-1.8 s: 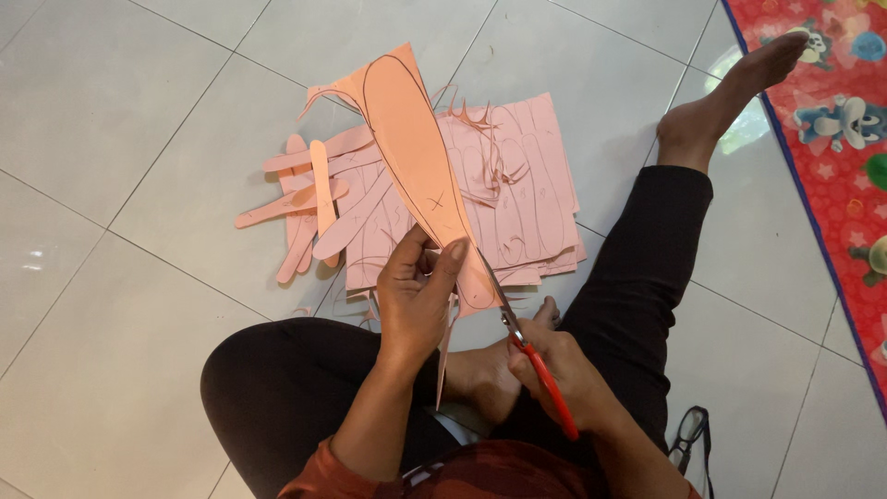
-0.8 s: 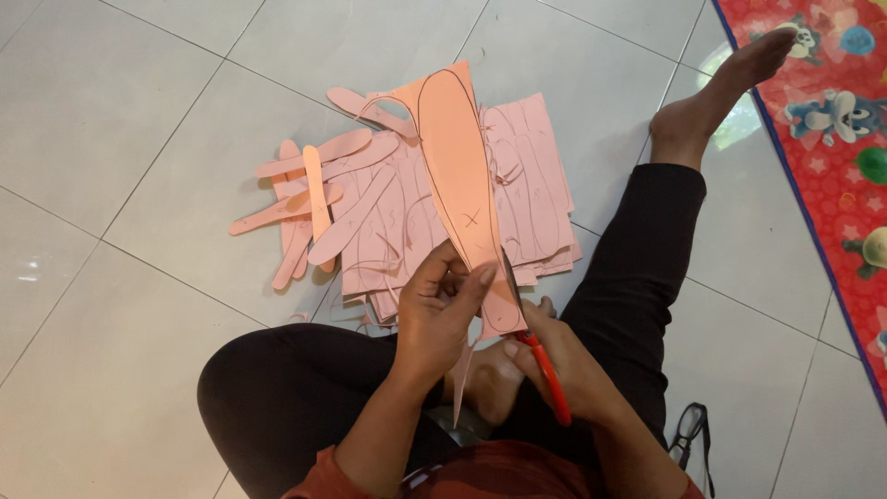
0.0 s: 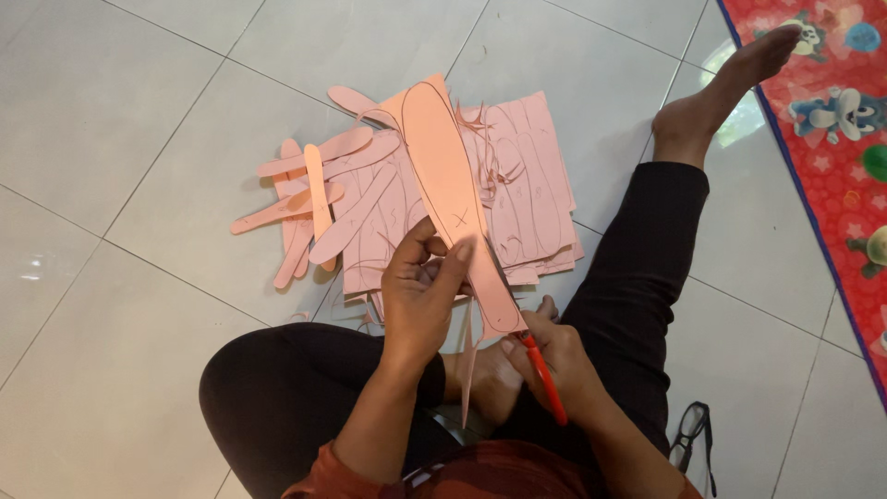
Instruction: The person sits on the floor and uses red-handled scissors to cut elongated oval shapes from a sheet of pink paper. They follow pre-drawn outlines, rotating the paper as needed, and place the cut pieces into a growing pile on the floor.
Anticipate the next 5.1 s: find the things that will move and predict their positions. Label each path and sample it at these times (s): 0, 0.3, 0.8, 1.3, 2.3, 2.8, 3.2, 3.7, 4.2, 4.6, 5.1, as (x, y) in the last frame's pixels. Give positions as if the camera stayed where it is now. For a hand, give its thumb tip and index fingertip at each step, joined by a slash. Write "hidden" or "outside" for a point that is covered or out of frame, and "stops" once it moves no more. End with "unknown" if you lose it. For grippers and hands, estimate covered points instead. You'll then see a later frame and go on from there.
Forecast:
red-handled scissors: (528, 340) (530, 343) (531, 349) (540, 362) (538, 327) (535, 364) (529, 336) (532, 335) (531, 332) stops
pink paper strip with one oval outline: (455, 205) (465, 215) (464, 221) (472, 225) (498, 264) (490, 259) (491, 291) (499, 301) (497, 300) (497, 316) (496, 314)
pink paper sheet with two oval outlines: (467, 374) (469, 392) (460, 388) (477, 394) (489, 417) (493, 401) (489, 428) (495, 437) (497, 436) (486, 448) (486, 447)
left hand: (465, 248)/(458, 223) (475, 262)/(469, 244) (472, 265)/(466, 244) (482, 271)/(477, 251) (500, 271)/(497, 252) (495, 268)/(491, 251) (486, 257)/(485, 246) (493, 264)/(494, 253) (486, 261)/(480, 237) (499, 276)/(498, 254) (500, 274)/(500, 248)
right hand: (509, 342)/(499, 329) (497, 346)/(495, 310) (512, 364)/(487, 306) (503, 340)/(499, 327) (503, 342)/(506, 315) (505, 337)/(503, 324) (499, 354)/(505, 318) (498, 346)/(497, 313) (506, 335)/(507, 325) (516, 334)/(501, 305) (532, 337)/(503, 306)

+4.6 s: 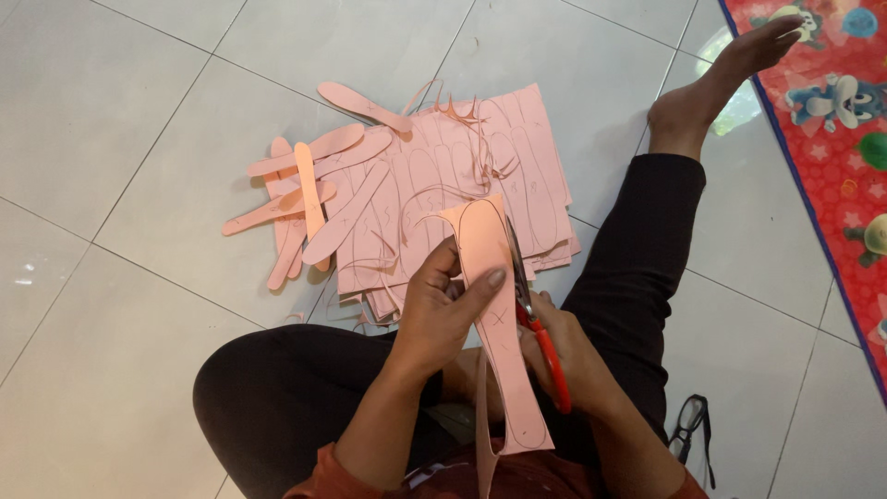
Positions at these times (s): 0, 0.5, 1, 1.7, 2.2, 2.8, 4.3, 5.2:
red-handled scissors: (532, 320) (530, 321) (530, 320) (541, 308) (538, 310) (542, 306) (556, 311) (539, 290)
pink paper strip with one oval outline: (495, 312) (494, 309) (494, 305) (509, 328) (490, 324) (495, 341) (451, 328) (421, 259)
pink paper sheet with two oval outlines: (485, 444) (485, 442) (484, 442) (477, 442) (461, 435) (441, 433) (377, 415) (261, 256)
left hand: (496, 271)/(495, 249) (497, 270)/(496, 243) (497, 264)/(496, 241) (512, 257)/(487, 275) (505, 251)/(495, 248) (516, 271)/(504, 266) (484, 268)/(477, 223) (489, 241)/(487, 239)
right hand: (514, 329)/(499, 300) (530, 332)/(501, 301) (518, 323)/(504, 320) (537, 321)/(509, 262) (519, 312)/(505, 307) (525, 311)/(505, 268) (542, 323)/(543, 327) (529, 299)/(509, 256)

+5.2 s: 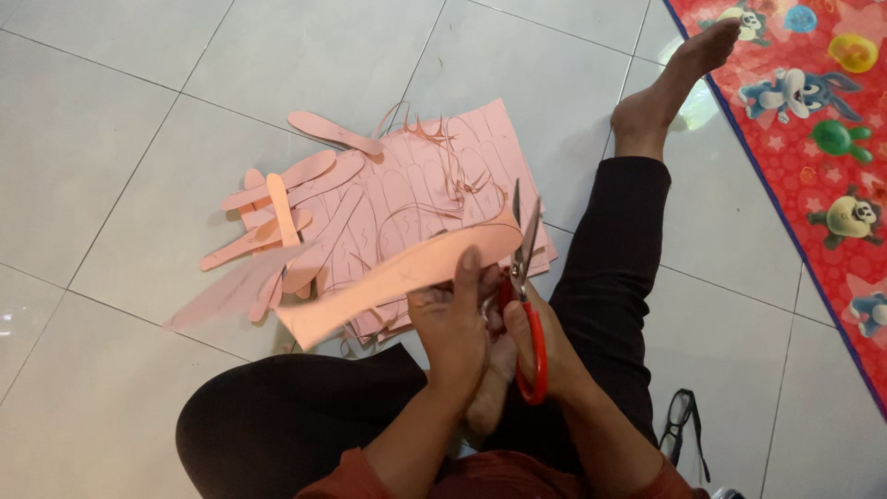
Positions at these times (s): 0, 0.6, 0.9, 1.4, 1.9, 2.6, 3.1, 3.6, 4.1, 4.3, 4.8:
red-handled scissors: (524, 298) (519, 307) (515, 310) (514, 320) (514, 318) (514, 328) (515, 326) (515, 327) (514, 326) (514, 325) (519, 331)
pink paper strip with one oval outline: (405, 277) (394, 255) (382, 244) (373, 215) (396, 203) (389, 197) (398, 196) (429, 204) (426, 205) (439, 214) (457, 228)
pink paper sheet with two oval outlines: (243, 288) (284, 260) (246, 212) (267, 161) (272, 75) (302, 72) (317, 55) (409, 104) (398, 79) (400, 63) (445, 102)
left hand: (470, 254)/(469, 252) (452, 249)/(444, 246) (441, 244)/(427, 237) (427, 235)/(394, 214) (457, 249)/(430, 209) (445, 245)/(410, 200) (449, 251)/(418, 200) (464, 264)/(440, 206) (450, 244)/(434, 198) (460, 257)/(445, 213) (474, 272)/(460, 223)
right hand: (513, 308)/(492, 267) (517, 312)/(498, 328) (507, 315)/(503, 334) (503, 327)/(510, 344) (504, 331)/(490, 325) (502, 332)/(506, 349) (504, 337)/(509, 341) (502, 333)/(506, 337) (497, 332)/(514, 347) (497, 339)/(500, 333) (506, 340)/(497, 323)

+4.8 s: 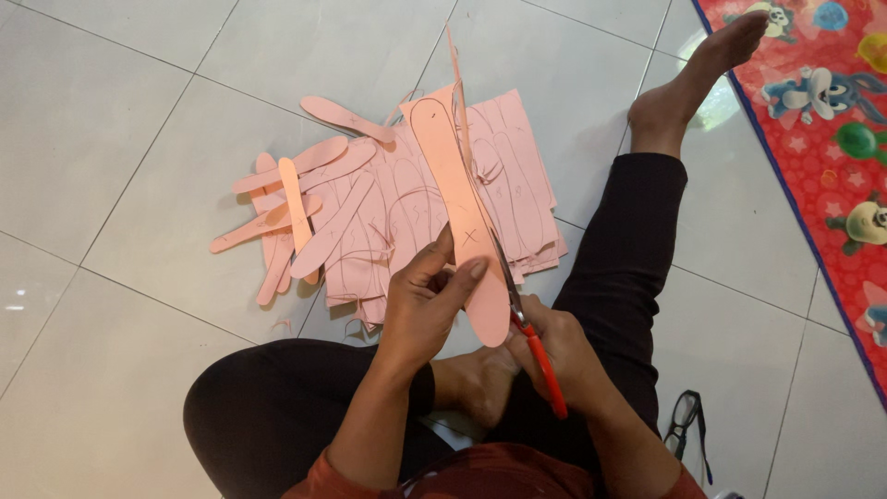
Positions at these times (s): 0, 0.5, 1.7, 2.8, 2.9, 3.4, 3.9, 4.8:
pink paper strip with one oval outline: (466, 220) (455, 228) (476, 253) (495, 294) (495, 293) (498, 335) (500, 338) (498, 362)
pink paper sheet with two oval outlines: (459, 91) (447, 98) (473, 105) (485, 138) (486, 140) (503, 177) (501, 186) (540, 211)
left hand: (482, 265)/(469, 215) (457, 243)/(441, 201) (482, 260)/(472, 219) (484, 272)/(473, 229) (483, 270)/(472, 228) (486, 269)/(477, 231) (484, 269)/(480, 236) (503, 289)/(506, 263)
right hand: (511, 334)/(503, 317) (502, 333)/(507, 335) (512, 322)/(514, 326) (497, 324)/(503, 318) (498, 329)/(500, 317) (489, 342)/(490, 289) (495, 331)/(496, 324) (519, 326)/(497, 294)

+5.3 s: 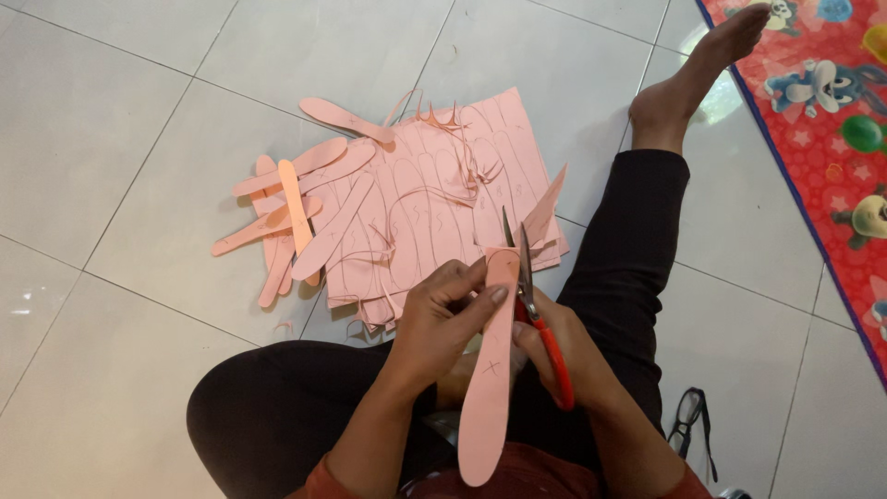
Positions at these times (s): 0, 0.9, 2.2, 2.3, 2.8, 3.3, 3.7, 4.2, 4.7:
pink paper strip with one oval outline: (492, 362) (453, 371) (399, 293) (396, 288) (382, 243) (386, 249) (383, 230) (394, 201) (423, 180)
pink paper sheet with two oval outlines: (542, 215) (557, 247) (576, 296) (565, 302) (552, 301) (548, 293) (545, 296) hidden hidden
left hand: (499, 295)/(500, 265) (487, 304)/(497, 279) (490, 264)/(499, 255) (485, 265)/(488, 244) (474, 254)/(463, 227) (497, 267)/(480, 240) (490, 270)/(467, 226) (478, 274)/(450, 220) (491, 274)/(454, 221)
right hand: (522, 328)/(498, 302) (530, 342)/(517, 322) (521, 313)/(506, 319) (520, 315)/(507, 324) (514, 322)/(512, 340) (513, 322)/(497, 293) (514, 331)/(505, 315) (514, 338)/(518, 336) (512, 336)/(507, 322)

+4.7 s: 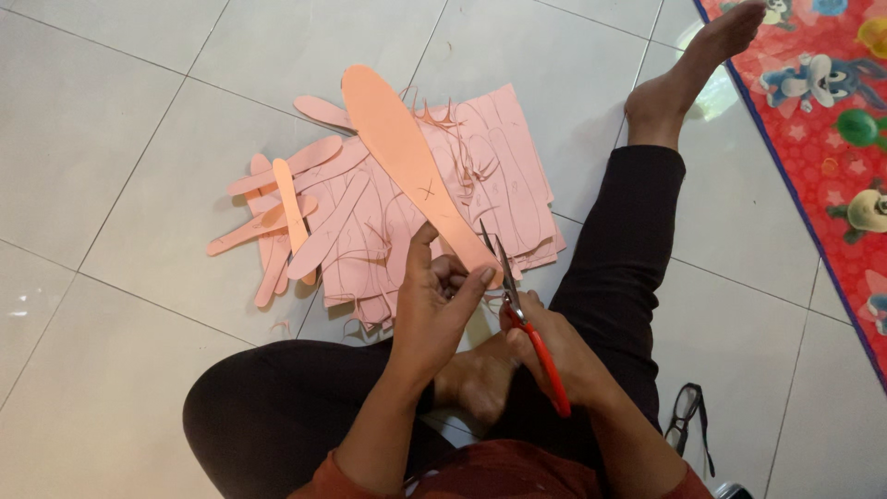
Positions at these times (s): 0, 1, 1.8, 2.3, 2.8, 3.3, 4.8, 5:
red-handled scissors: (520, 319) (522, 318) (532, 296) (598, 274) (555, 293) (532, 324) (519, 344) (520, 342)
pink paper strip with one oval outline: (419, 177) (424, 171) (342, 183) stops
pink paper sheet with two oval outlines: hidden (483, 338) (483, 300) (490, 264) (459, 229) (443, 180) (406, 177) (411, 179)
left hand: (488, 271)/(450, 219) (482, 269)/(449, 214) (456, 288)/(492, 261) (452, 260)/(447, 250) (456, 242)/(461, 234) (458, 249)/(446, 222) (434, 255)/(416, 220) (453, 258)/(425, 224)
right hand: (510, 333)/(505, 320) (506, 323)/(519, 337) (524, 304)/(523, 328) (598, 278)/(556, 273) (542, 309)/(529, 294) (524, 343)/(500, 321) (509, 352)/(512, 365) (508, 350)/(514, 359)

